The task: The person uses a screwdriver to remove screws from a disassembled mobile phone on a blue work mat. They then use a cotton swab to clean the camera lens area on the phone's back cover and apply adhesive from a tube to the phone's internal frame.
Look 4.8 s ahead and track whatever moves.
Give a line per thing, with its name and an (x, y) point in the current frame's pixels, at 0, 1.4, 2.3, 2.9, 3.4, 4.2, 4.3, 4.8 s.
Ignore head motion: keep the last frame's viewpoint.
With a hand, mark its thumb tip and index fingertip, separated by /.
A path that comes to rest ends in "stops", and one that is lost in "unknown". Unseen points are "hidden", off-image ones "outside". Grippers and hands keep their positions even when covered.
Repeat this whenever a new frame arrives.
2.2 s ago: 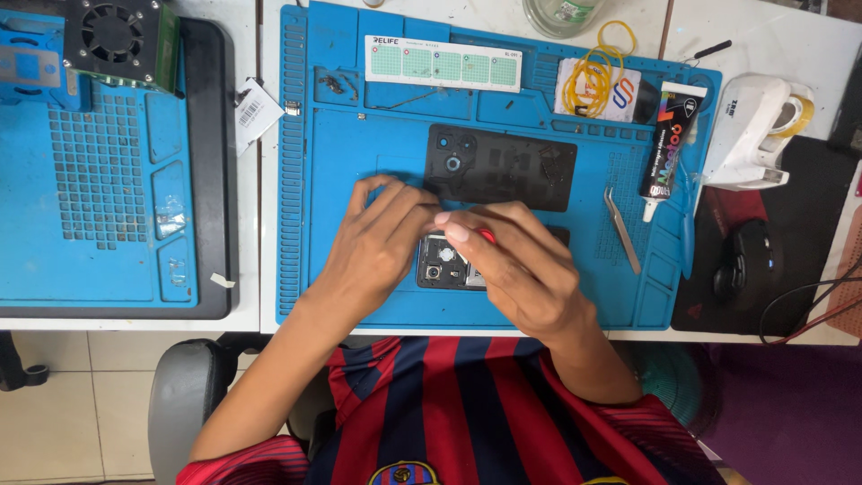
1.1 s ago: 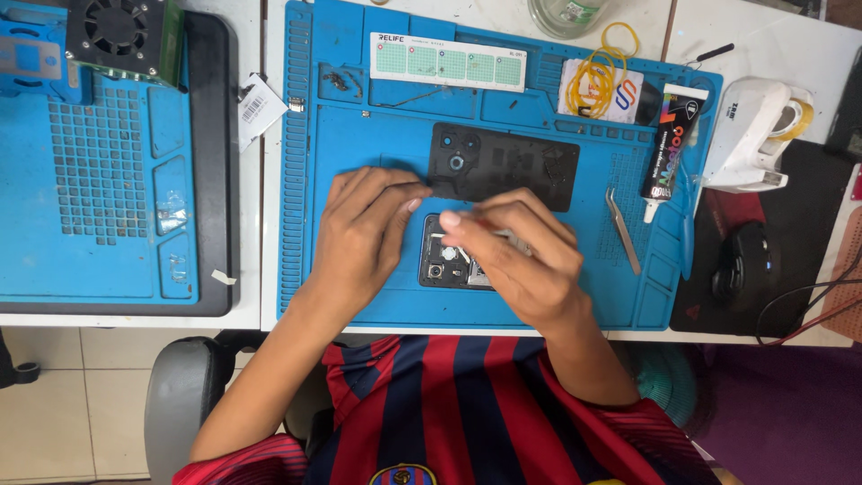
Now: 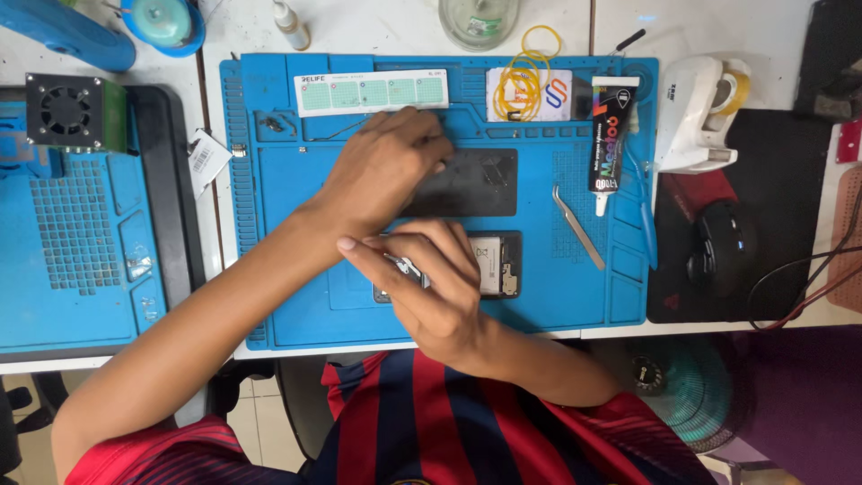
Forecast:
red-capped precision screwdriver: (397, 261) (397, 233) (385, 226) (377, 233) (366, 235) (374, 254) (367, 252) (385, 245)
left hand: (429, 170)/(440, 159) (368, 240)/(343, 207) (370, 243)/(355, 219) (359, 241)/(357, 216) (361, 243)/(357, 219) (344, 197)/(343, 185) (365, 191)/(366, 176) (436, 182)/(435, 172)
right hand: (375, 260)/(345, 235) (416, 229)/(419, 199) (397, 222)/(383, 194) (388, 222)/(366, 201) (385, 228)/(352, 217) (354, 259)/(332, 234) (378, 268)/(338, 249) (378, 253)/(343, 227)

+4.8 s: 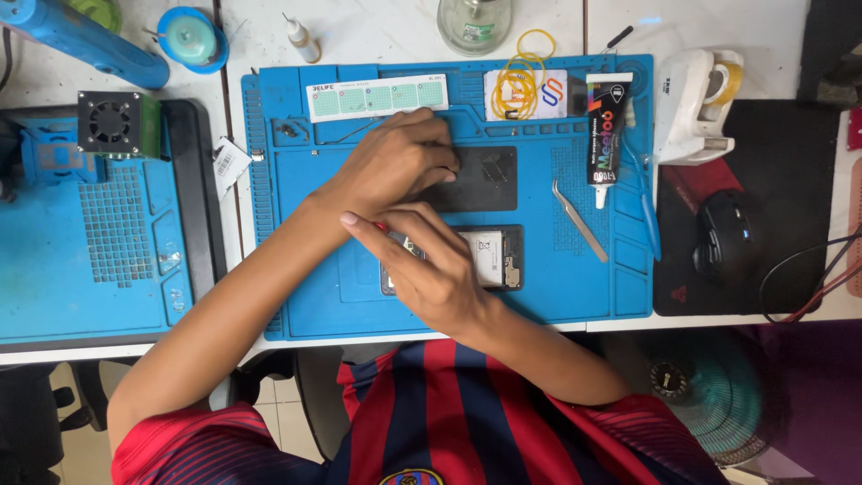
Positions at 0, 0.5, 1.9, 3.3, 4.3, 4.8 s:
red-capped precision screwdriver: (392, 233) (402, 240) (406, 215) (378, 239) (376, 256) (421, 275)
left hand: (446, 180)/(445, 171) (434, 194)/(432, 175) (378, 232)/(359, 219) (373, 240)/(369, 225) (450, 194)/(448, 189) (418, 193)/(415, 183)
right hand: (387, 243)/(351, 214) (381, 240)/(362, 223) (426, 213)/(420, 179) (391, 234)/(368, 220) (373, 266)/(342, 252) (397, 257)/(393, 242)

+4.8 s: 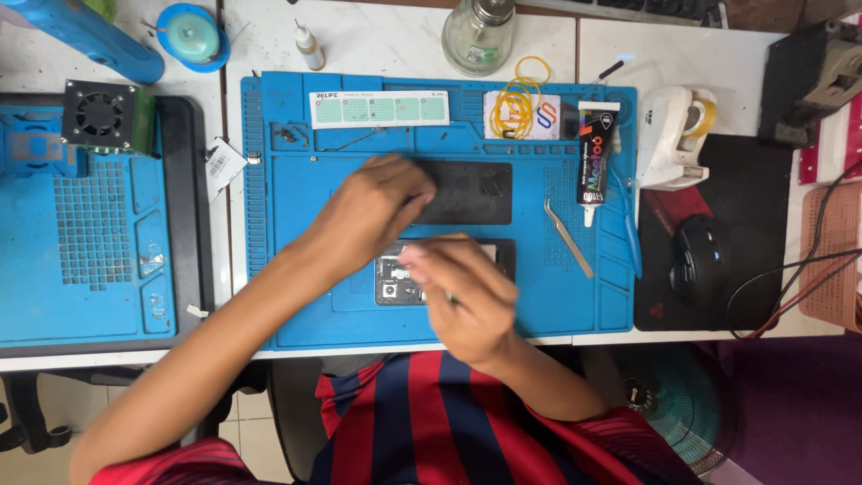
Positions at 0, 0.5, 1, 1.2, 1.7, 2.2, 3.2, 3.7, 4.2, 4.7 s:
red-capped precision screwdriver: (438, 280) (456, 244) (447, 244) (442, 245) (404, 242) (378, 262) (383, 276) (385, 294) (450, 269) (509, 236)
left hand: (427, 202)/(424, 192) (398, 255)/(387, 242) (395, 249)/(378, 231) (391, 250)/(375, 237) (377, 259)/(368, 247) (359, 253)/(359, 240) (372, 228)/(374, 214) (450, 198)/(451, 195) (446, 200)/(462, 177) (440, 234)/(422, 212)
right hand: (413, 262)/(414, 247) (479, 249)/(496, 221) (472, 249)/(494, 212) (467, 248)/(486, 213) (411, 246)/(414, 214) (387, 259)/(372, 244) (375, 304)/(352, 288) (358, 306)/(341, 298) (448, 272)/(449, 265) (547, 241)/(577, 217)

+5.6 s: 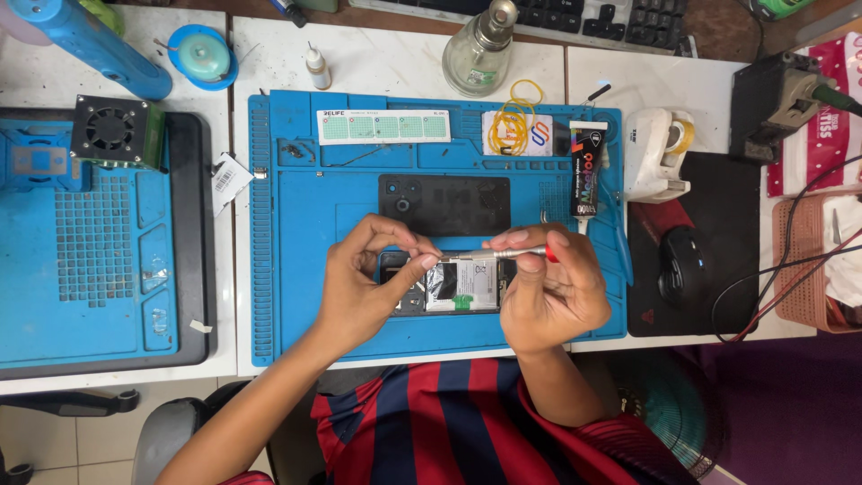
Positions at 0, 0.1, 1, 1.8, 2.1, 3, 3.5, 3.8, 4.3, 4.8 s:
red-capped precision screwdriver: (501, 253) (501, 255) (459, 255) (466, 251) (461, 250) (401, 261) (401, 280) (400, 281) (394, 300) (407, 308)
left hand: (429, 262)/(413, 246) (427, 262)/(412, 248) (410, 264)/(395, 257) (392, 326)/(387, 243) (392, 318)/(383, 239) (394, 319)/(379, 240) (394, 311)/(378, 243) (369, 272)/(372, 246) (417, 218)/(428, 206) (447, 220)/(445, 217)
right hand: (524, 253)/(557, 231) (525, 254)/(556, 236) (455, 262)/(485, 235) (464, 258)/(493, 217) (459, 257)/(487, 214) (396, 270)/(394, 237) (396, 284)/(385, 270) (390, 283)/(383, 270) (380, 311)/(370, 301) (376, 312)/(370, 306)

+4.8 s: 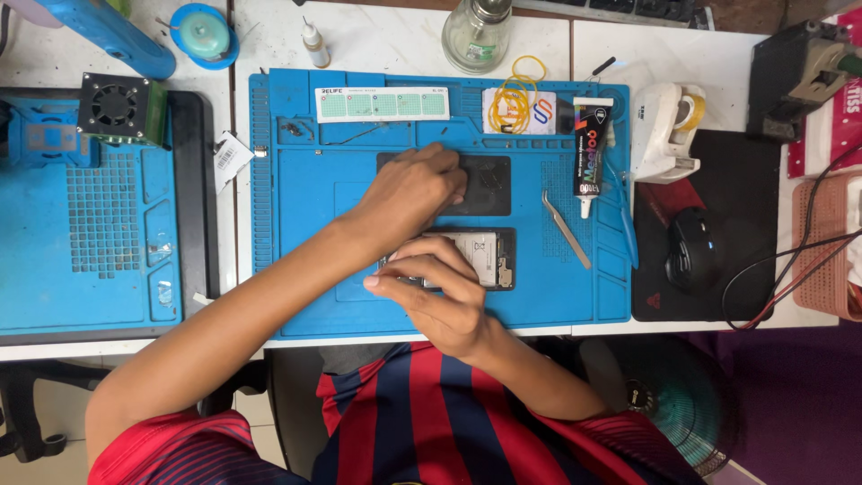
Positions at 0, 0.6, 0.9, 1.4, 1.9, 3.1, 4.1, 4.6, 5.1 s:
red-capped precision screwdriver: (407, 280) (499, 220) (486, 223) (463, 226) (431, 250) (439, 277) (418, 294) (423, 280) (419, 280)
left hand: (453, 197)/(450, 194) (427, 233)/(415, 181) (420, 242)/(417, 193) (416, 254)/(422, 203) (402, 262)/(409, 216) (450, 183)/(449, 176) (374, 256)/(362, 243) (386, 266)/(373, 254) (394, 270)/(380, 254)
right hand: (378, 285)/(369, 277) (524, 219)/(563, 189) (507, 222)/(539, 187) (481, 220)/(491, 186) (434, 252)/(430, 222) (419, 291)/(409, 286) (400, 325)/(400, 296) (405, 306)/(412, 276) (415, 292)/(413, 274)

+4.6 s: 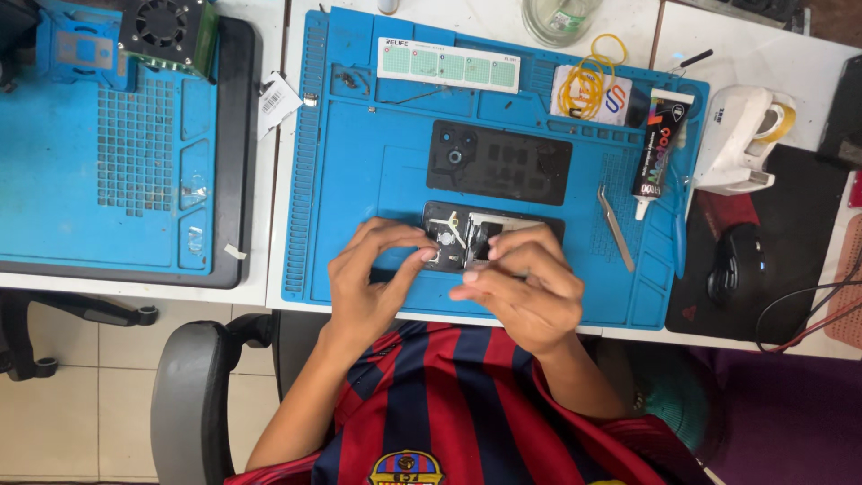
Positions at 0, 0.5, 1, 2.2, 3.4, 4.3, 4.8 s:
red-capped precision screwdriver: (474, 273) (469, 273) (498, 264) (492, 237) (428, 255) (432, 271) (490, 264)
left hand: (429, 250)/(419, 236) (436, 255)/(425, 237) (439, 260)/(431, 244) (434, 268)/(424, 255) (379, 223)/(376, 208) (523, 153)/(522, 141) (518, 148)/(516, 140)
right hand: (449, 298)/(465, 269) (461, 284)/(466, 267) (503, 262)/(527, 240) (502, 234)/(521, 196) (414, 258)/(407, 240) (408, 280)/(392, 268) (468, 247)/(474, 227)

